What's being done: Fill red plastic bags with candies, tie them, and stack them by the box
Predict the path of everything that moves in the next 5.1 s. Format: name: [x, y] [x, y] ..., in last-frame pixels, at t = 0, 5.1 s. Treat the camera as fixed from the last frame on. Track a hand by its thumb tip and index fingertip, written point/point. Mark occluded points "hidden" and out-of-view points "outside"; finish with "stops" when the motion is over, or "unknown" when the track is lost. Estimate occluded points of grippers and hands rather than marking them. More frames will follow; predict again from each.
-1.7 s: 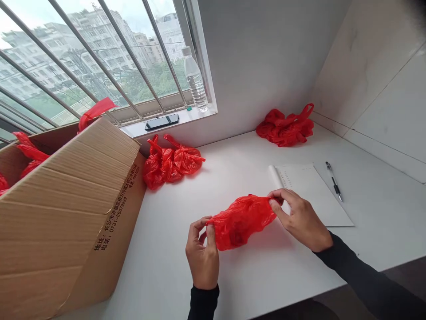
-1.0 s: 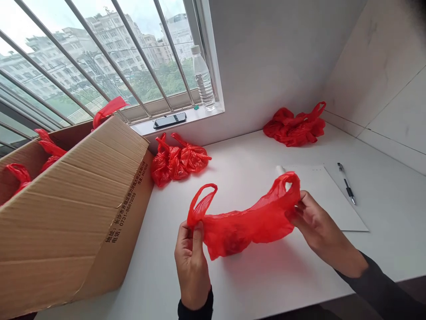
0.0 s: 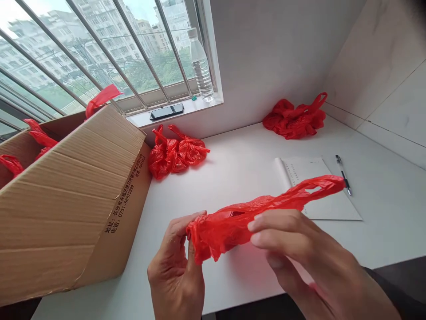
red plastic bag of candies: [230, 228] [220, 172]

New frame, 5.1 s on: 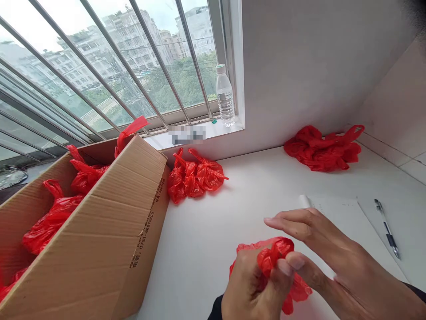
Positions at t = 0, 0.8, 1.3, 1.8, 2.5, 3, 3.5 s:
red plastic bag of candies: [273, 267] [268, 261] [274, 251] [270, 248] [255, 248] [252, 244] [252, 241]
right hand: [289, 258]/[270, 231] [268, 241]/[253, 238] [273, 237]/[271, 234] [300, 238]/[302, 245] [275, 251]/[267, 248] [273, 248]/[265, 246] [280, 252]/[273, 252]

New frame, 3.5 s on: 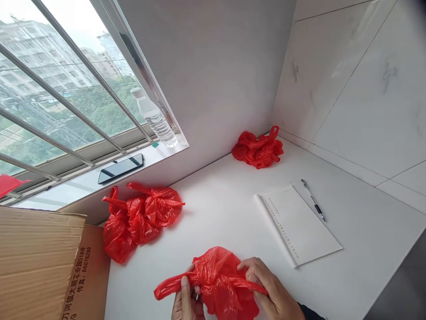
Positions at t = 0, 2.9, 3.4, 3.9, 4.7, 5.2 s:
red plastic bag of candies: [221, 281] [130, 297] [131, 281] [136, 286] [215, 307] [215, 299]
left hand: [187, 278]/[192, 269] [115, 288]/[111, 282] [123, 280]/[104, 278] [127, 295]/[122, 277] [208, 303]/[213, 283] [196, 310]/[200, 313]

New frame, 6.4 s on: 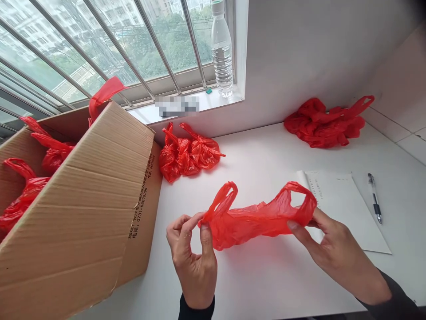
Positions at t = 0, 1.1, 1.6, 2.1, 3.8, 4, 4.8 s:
red plastic bag of candies: [252, 221] [242, 238] [241, 244] [234, 240] [281, 296] [285, 304] [279, 284]
left hand: [207, 225]/[206, 214] [223, 250]/[209, 253] [228, 239]/[219, 237] [216, 225]/[221, 229] [204, 256]/[238, 268] [279, 272]/[275, 244] [289, 272]/[288, 283]
right hand: [289, 221]/[292, 224] [274, 250]/[261, 251] unknown

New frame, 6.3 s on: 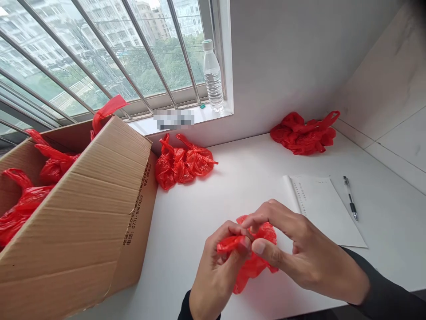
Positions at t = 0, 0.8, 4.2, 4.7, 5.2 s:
red plastic bag of candies: [253, 253] [244, 241] hidden hidden hidden
left hand: [251, 238]/[250, 249] [230, 243]/[233, 215] [154, 216]/[152, 208] unknown
right hand: [254, 242]/[242, 232] [246, 216]/[244, 222] [224, 199]/[224, 202] [303, 131]/[320, 124] [295, 134]/[308, 124]

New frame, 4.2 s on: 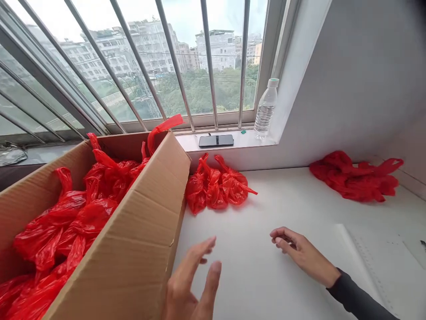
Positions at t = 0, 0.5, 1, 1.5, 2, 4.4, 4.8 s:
red plastic bag of candies: [235, 188] [235, 188] [235, 188] [236, 185] [283, 245] [303, 302] [298, 299]
right hand: [278, 238]/[273, 241] [369, 170]/[392, 166] [358, 172]/[375, 163] [249, 192]/[244, 182] [311, 260]/[299, 250] outside [344, 307]/[332, 305]

